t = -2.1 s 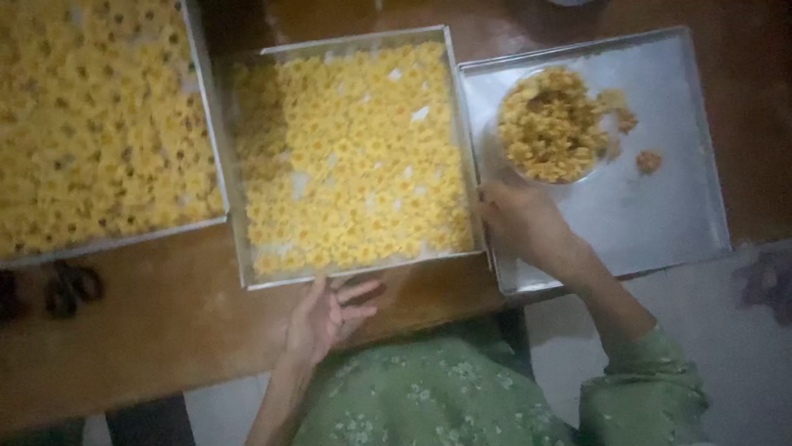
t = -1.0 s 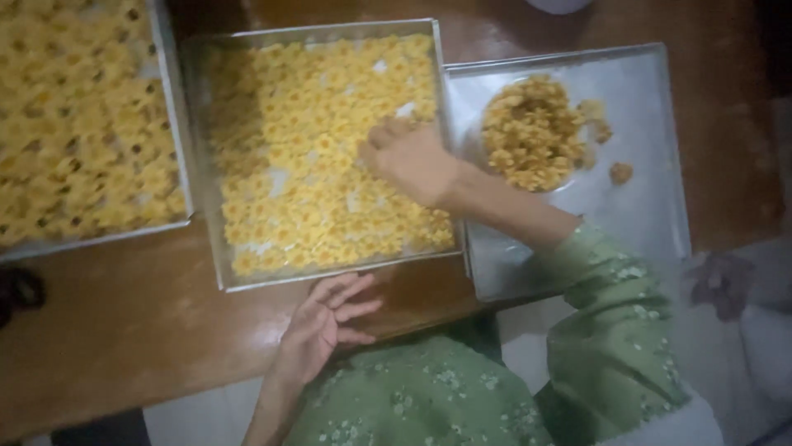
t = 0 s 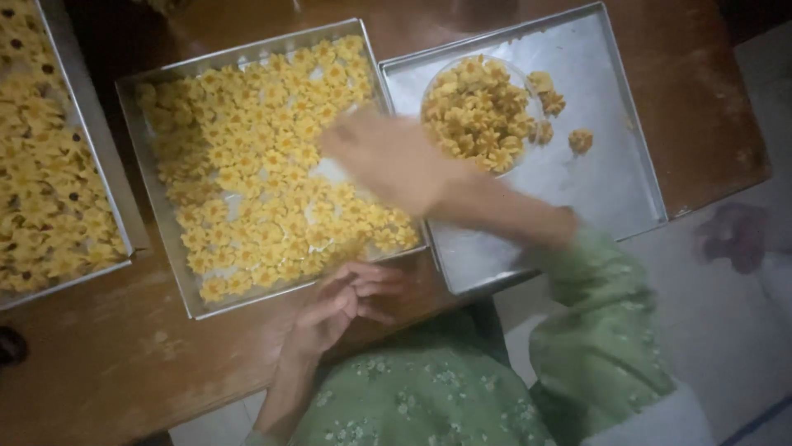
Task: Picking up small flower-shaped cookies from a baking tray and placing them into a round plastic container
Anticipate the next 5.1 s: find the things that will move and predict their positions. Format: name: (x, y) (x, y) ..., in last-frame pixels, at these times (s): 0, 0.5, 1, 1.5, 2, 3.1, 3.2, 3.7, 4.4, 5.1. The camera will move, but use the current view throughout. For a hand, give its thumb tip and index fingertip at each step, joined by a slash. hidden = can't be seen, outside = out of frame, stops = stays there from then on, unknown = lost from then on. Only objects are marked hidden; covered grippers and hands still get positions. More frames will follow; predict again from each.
round clear plastic container of cookies: (479, 115) (479, 115) (479, 115) (479, 115) (481, 119) (361, 202) (332, 217) (245, 237) (247, 233) (263, 207)
yellow flower-shaped cookie: (329, 140) (476, 150) (473, 150) hidden hidden hidden hidden hidden hidden hidden
yellow flower-shaped cookie: hidden hidden hidden hidden hidden hidden hidden hidden (260, 144) (285, 248)
left hand: (347, 296)/(380, 271) (348, 299)/(383, 273) (352, 296)/(385, 268) (378, 282)/(414, 227) (462, 209)/(422, 151) (282, 199)/(310, 169) (250, 215)/(300, 187) (143, 262)/(192, 216) (155, 258)/(201, 214) (173, 237)/(205, 200)
right hand: (353, 157)/(339, 152) (484, 171)/(483, 153) (477, 166)/(473, 153) (502, 54)/(495, 47) (494, 50)/(503, 76) (323, 121)/(314, 134) (268, 142)/(266, 157) (261, 97)/(246, 101) (265, 139)/(270, 141) (289, 235)/(274, 240)

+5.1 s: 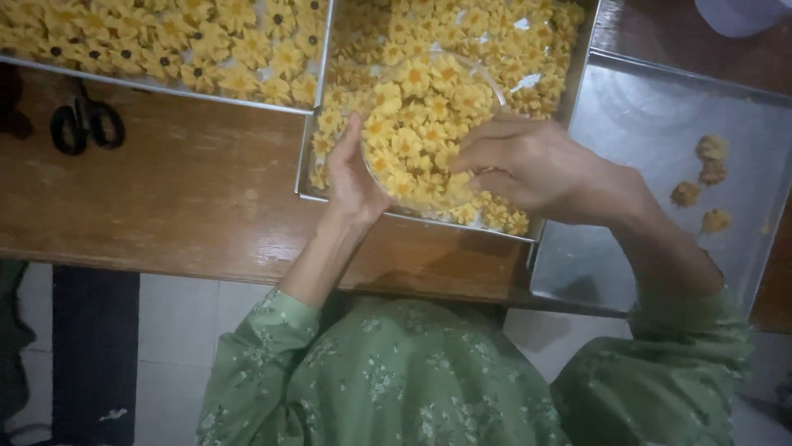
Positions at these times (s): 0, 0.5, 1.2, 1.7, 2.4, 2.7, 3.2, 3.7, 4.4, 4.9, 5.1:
round clear plastic container of cookies: (433, 131) (430, 131) (430, 136) (406, 159) (427, 134) (427, 132) (436, 129) (432, 126) (428, 125) (430, 127) (421, 121)
yellow flower-shaped cookie: (460, 183) (453, 179) (503, 140) (546, 125) hidden hidden hidden hidden hidden hidden hidden
yellow flower-shaped cookie: hidden hidden hidden hidden (504, 39) (509, 43) (501, 57) (474, 162) (446, 181) (448, 183) (447, 170)
left hand: (357, 117)/(386, 95) (351, 116)/(379, 93) (350, 114)/(386, 104) (335, 130)/(365, 111) (353, 116)/(376, 91) (350, 117)/(382, 90) (359, 115)/(388, 98) (356, 111)/(386, 92) (352, 114)/(383, 87) (358, 114)/(385, 89) (352, 109)/(385, 88)
right hand: (474, 174)/(451, 170) (469, 174)/(442, 160) (510, 157)/(505, 128) (550, 124)/(538, 109) (506, 51)/(500, 24) (509, 53)/(509, 49) (508, 64)/(495, 55) (478, 171)/(468, 149) (459, 189)/(431, 172) (457, 201)/(436, 175) (469, 179)/(438, 149)

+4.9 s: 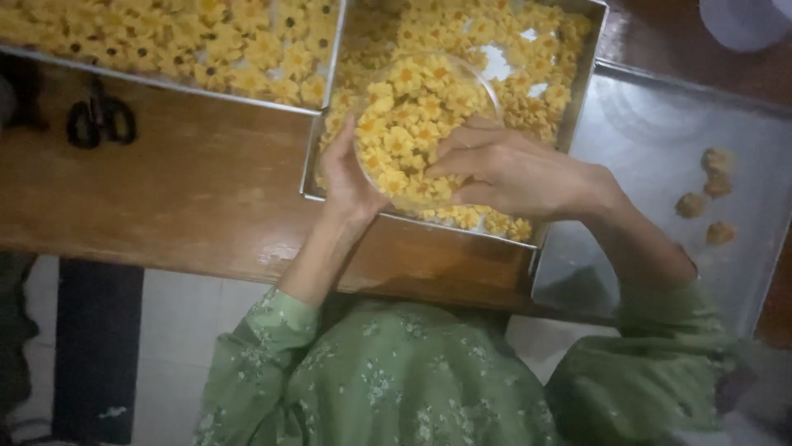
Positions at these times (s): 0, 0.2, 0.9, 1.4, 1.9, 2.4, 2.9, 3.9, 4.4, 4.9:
round clear plastic container of cookies: (427, 130) (420, 124) (415, 119) (411, 117) (409, 115) (414, 122) stops
yellow flower-shaped cookie: (443, 185) (443, 172) (442, 168) (439, 167) (441, 164) (441, 173) (439, 175) hidden hidden hidden
yellow flower-shaped cookie: hidden hidden hidden hidden (473, 168) (467, 152) (461, 153) (454, 154) (460, 150) (461, 153)
yellow flower-shaped cookie: hidden hidden hidden hidden hidden hidden hidden hidden (524, 82) (531, 59)
left hand: (355, 115)/(383, 91) (349, 110)/(383, 91) (345, 112)/(368, 86) (332, 105)/(368, 88) (321, 100)/(362, 81) (337, 114)/(366, 92) (337, 115)/(364, 92) (342, 112)/(375, 88) (340, 109)/(372, 89) (339, 113)/(363, 92)
right hand: (451, 203)/(431, 177) (463, 181)/(433, 151) (495, 159)/(501, 144) (468, 174)/(484, 168) (473, 181)/(487, 170) (475, 162)/(467, 144) (476, 154)/(455, 145) (539, 84)/(513, 70) (533, 86)/(527, 78) (541, 73)/(550, 54)

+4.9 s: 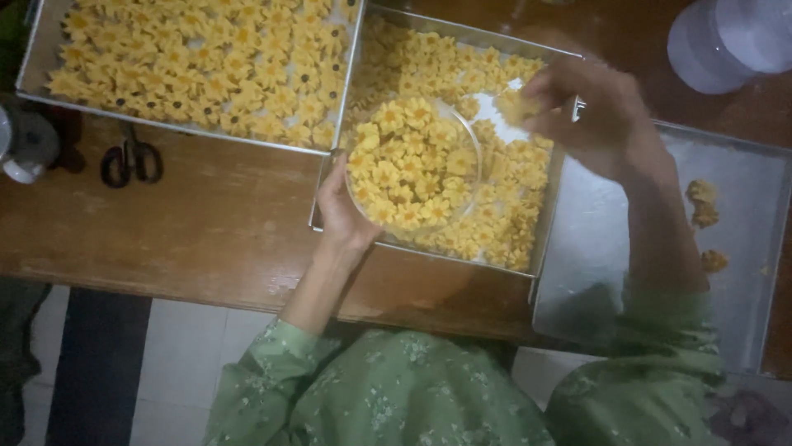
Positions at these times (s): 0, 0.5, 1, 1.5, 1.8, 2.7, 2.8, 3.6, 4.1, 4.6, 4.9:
yellow flower-shaped cookie: (515, 108) (462, 166) (523, 130) (521, 156) hidden hidden hidden hidden hidden hidden hidden
yellow flower-shaped cookie: hidden hidden hidden hidden hidden hidden hidden (467, 225) (519, 194) (475, 150) (463, 166)
left hand: (346, 154)/(368, 136) (348, 157)/(368, 137) (347, 155)/(375, 139) (343, 153)/(377, 134) (350, 156)/(380, 131) (339, 148)/(365, 135) (336, 147)/(364, 134) (335, 143)/(362, 128) (349, 156)/(375, 136) stops
right hand: (524, 120)/(531, 104) (472, 166)/(449, 157) (523, 127)/(517, 114) (531, 152)/(519, 148) (523, 199)/(527, 198) (460, 236)/(477, 224) (463, 240)/(472, 222) (467, 237)/(474, 222) (526, 195)/(528, 178) (480, 155)/(474, 143) (479, 171)/(470, 151)

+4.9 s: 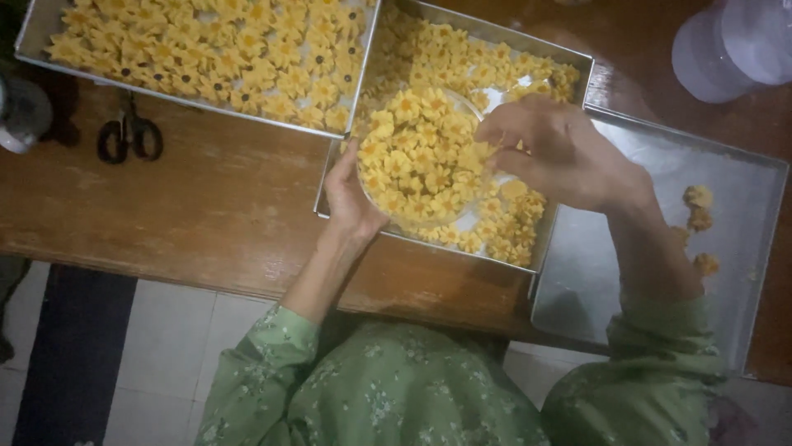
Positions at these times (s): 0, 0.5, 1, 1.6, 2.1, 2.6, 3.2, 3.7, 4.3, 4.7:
round clear plastic container of cookies: (424, 156) (424, 158) (428, 160) (431, 159) (429, 158) (419, 154) (419, 154) (430, 159) (433, 164) (437, 167)
yellow flower-shaped cookie: (476, 154) (473, 158) (472, 137) (481, 129) hidden hidden hidden hidden hidden hidden
yellow flower-shaped cookie: hidden hidden hidden hidden hidden hidden (483, 176) (513, 121) (460, 112) (461, 126)
left hand: (357, 141)/(381, 126) (356, 141)/(381, 123) (363, 140)/(380, 126) (362, 142)/(386, 129) (373, 141)/(387, 119) (364, 136)/(396, 122) (370, 139)/(399, 124) (364, 138)/(395, 121) (360, 134)/(391, 121) (363, 139)/(399, 123)
right hand: (492, 160)/(484, 140) (487, 162)/(480, 154) (482, 137)/(474, 124) (488, 139)/(474, 114) (496, 130)/(477, 124) (511, 188)/(513, 188) (487, 196)/(494, 178) (517, 123)/(520, 114) (466, 123)/(464, 115) (472, 144)/(468, 121)

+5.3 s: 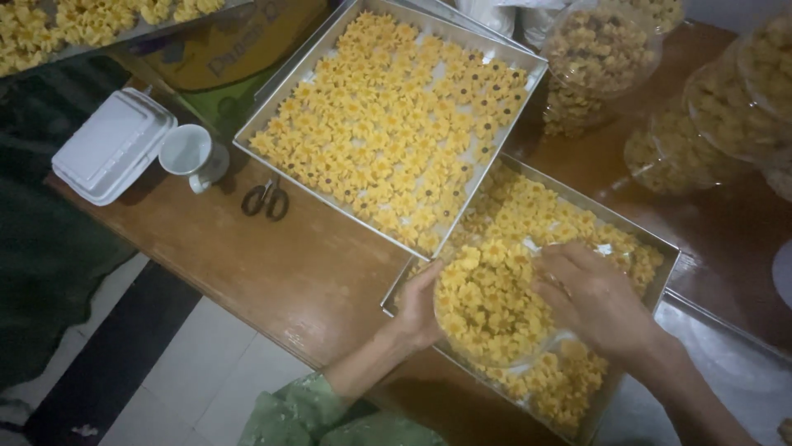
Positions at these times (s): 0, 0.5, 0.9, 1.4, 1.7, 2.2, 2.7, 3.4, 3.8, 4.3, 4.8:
round clear plastic container of cookies: (497, 304) (501, 306) (491, 307) (483, 311) (489, 309) (495, 303) (502, 305) (501, 308) (502, 309) (494, 308) (501, 306)
yellow flower-shaped cookie: hidden hidden hidden hidden hidden (572, 236) (578, 253) (495, 289) (494, 289) hidden hidden
left hand: (446, 261)/(467, 255) (447, 260)/(483, 254) (443, 277)/(466, 264) (448, 276)/(477, 268) (445, 275)/(474, 264) (441, 268)/(465, 258) (448, 268)/(479, 260) (450, 258)/(486, 257) (448, 261)/(484, 263) stops
right hand: (535, 285)/(535, 264) (568, 286)/(556, 259) (633, 272)/(645, 289) (590, 255)/(591, 233) (585, 251)/(572, 222) (578, 247)/(571, 225) (587, 269)/(589, 255) (502, 302)/(503, 284) (499, 300)/(500, 286) (505, 296)/(510, 288) (591, 231)/(589, 208)

